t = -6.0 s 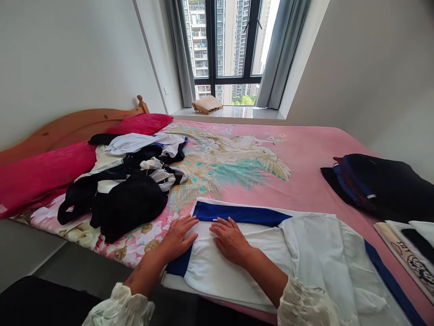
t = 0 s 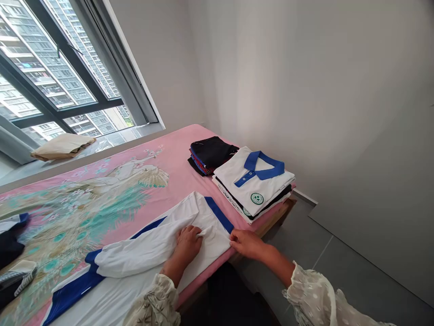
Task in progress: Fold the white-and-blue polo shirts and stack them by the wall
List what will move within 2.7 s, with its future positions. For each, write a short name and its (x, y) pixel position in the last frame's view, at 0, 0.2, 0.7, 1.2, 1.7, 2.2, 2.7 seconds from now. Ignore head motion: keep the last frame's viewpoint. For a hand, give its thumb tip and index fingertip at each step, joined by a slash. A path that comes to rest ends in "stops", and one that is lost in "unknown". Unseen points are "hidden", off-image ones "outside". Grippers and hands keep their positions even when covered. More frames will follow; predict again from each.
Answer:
white-and-blue long-sleeved polo shirt: (146, 263) (144, 266) (135, 277) (141, 271) (142, 267) (142, 274) (144, 276)
left hand: (200, 238)/(202, 235) (184, 242)/(186, 236) (163, 263)/(171, 255) (186, 239)/(190, 240) (191, 232)/(192, 234) (162, 253)/(170, 235) (145, 233)/(152, 223)
right hand: (234, 244)/(232, 243) (232, 242)/(229, 243) (217, 249)/(209, 245) (232, 246)/(224, 232) (230, 238)/(228, 237) (203, 247)/(197, 247) (175, 245)/(177, 240)

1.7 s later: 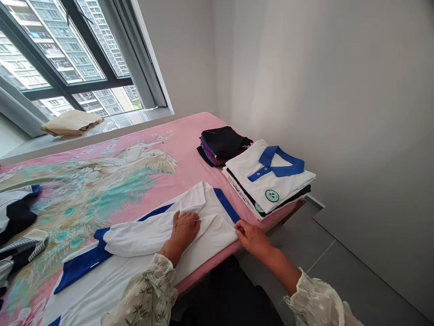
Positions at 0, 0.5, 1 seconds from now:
left hand: (199, 220)/(199, 222) (169, 238)/(177, 221) (152, 217)/(160, 208)
right hand: (238, 231)/(236, 229) (213, 237)/(206, 237) (182, 231)/(184, 227)

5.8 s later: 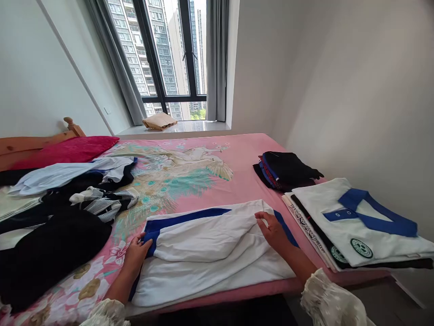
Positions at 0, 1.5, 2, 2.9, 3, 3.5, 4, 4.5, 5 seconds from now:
white-and-blue long-sleeved polo shirt: (214, 254) (207, 255) (207, 249) (207, 251) (207, 253) (207, 253) (212, 254) (206, 253) (206, 248)
left hand: (154, 236)/(149, 232) (151, 234)/(150, 231) (174, 242)/(171, 229) (178, 246)/(170, 228) (178, 247)/(171, 229) (179, 248)/(171, 229) (179, 241)/(177, 227) (183, 247)/(179, 231) (225, 259)/(226, 254)
right hand: (259, 219)/(256, 216) (221, 266)/(213, 257) (249, 212)/(246, 211) (228, 237)/(236, 220) (237, 235)/(247, 220) (213, 245)/(221, 223) (187, 256)/(191, 236) (236, 241)/(232, 235) (261, 219)/(257, 217)

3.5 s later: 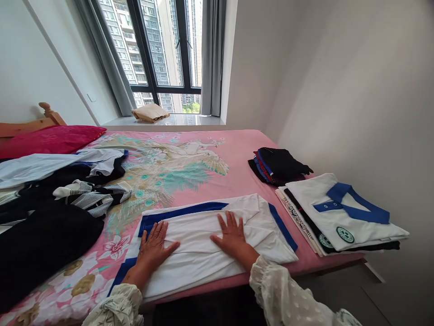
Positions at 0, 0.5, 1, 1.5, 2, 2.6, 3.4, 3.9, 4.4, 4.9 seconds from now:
white-and-blue long-sleeved polo shirt: (207, 244) (213, 248) (207, 247) (212, 239) (227, 233) (224, 246) (224, 241) (219, 246) (195, 263) (195, 263)
left hand: (176, 241)/(167, 223) (177, 235)/(174, 221) (181, 241)/(176, 225) (223, 250)/(225, 245) (219, 239)/(224, 236) (221, 252)/(225, 237) (224, 233)/(219, 217) (168, 239)/(163, 225) (95, 297)/(102, 278) (108, 310)/(107, 279)
right hand: (211, 237)/(219, 216) (187, 248)/(189, 229) (234, 232)/(230, 227) (256, 212)/(253, 210) (254, 204)/(249, 200) (256, 261)/(252, 262) (228, 232)/(230, 217) (231, 222)/(232, 210) (229, 231)/(229, 220) (147, 270)/(139, 270)

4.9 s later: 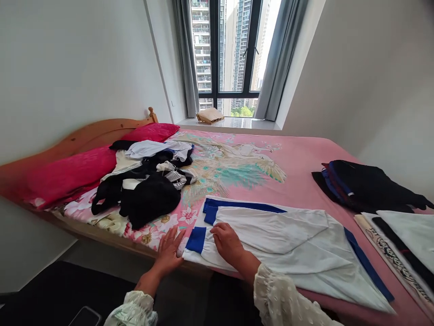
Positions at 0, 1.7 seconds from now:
left hand: (183, 252)/(183, 231) (177, 228)/(180, 223)
right hand: (216, 235)/(210, 233) (269, 246)/(260, 229)

